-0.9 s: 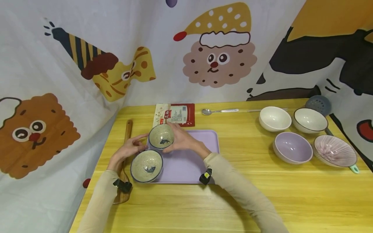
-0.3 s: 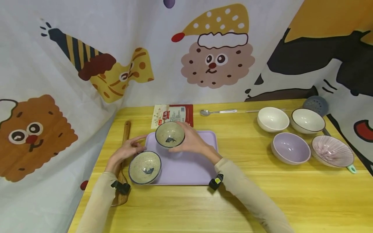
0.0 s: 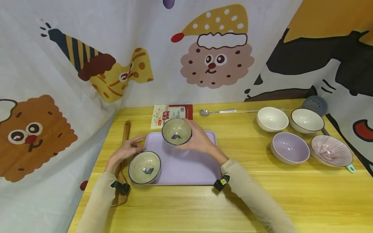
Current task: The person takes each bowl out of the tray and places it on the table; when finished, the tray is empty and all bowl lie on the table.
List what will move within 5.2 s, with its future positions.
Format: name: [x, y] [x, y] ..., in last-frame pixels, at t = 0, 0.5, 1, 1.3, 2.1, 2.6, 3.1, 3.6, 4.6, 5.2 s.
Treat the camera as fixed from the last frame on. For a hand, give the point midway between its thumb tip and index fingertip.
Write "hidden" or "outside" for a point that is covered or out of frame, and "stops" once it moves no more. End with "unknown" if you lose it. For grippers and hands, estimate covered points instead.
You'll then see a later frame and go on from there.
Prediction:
beige bowl with blue fish pattern: [177, 132] [193, 126] [209, 121] [219, 120] [238, 120] stops
right hand: [180, 132] [196, 126] [212, 123] [222, 121] [241, 122] [244, 121] [245, 122] [241, 118] [188, 136] [161, 154]

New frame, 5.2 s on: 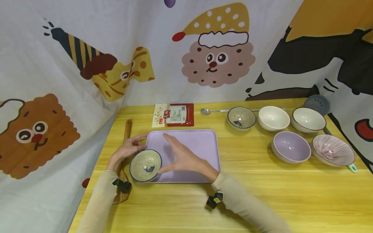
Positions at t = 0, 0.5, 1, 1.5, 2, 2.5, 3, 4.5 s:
beige bowl with blue fish pattern: [146, 166] [146, 166] [146, 166] [147, 164] [158, 159] [179, 149] [206, 142] [252, 147]
right hand: [162, 152] [149, 163] [147, 166] [148, 164] [161, 158] [182, 149] [208, 142] [257, 147]

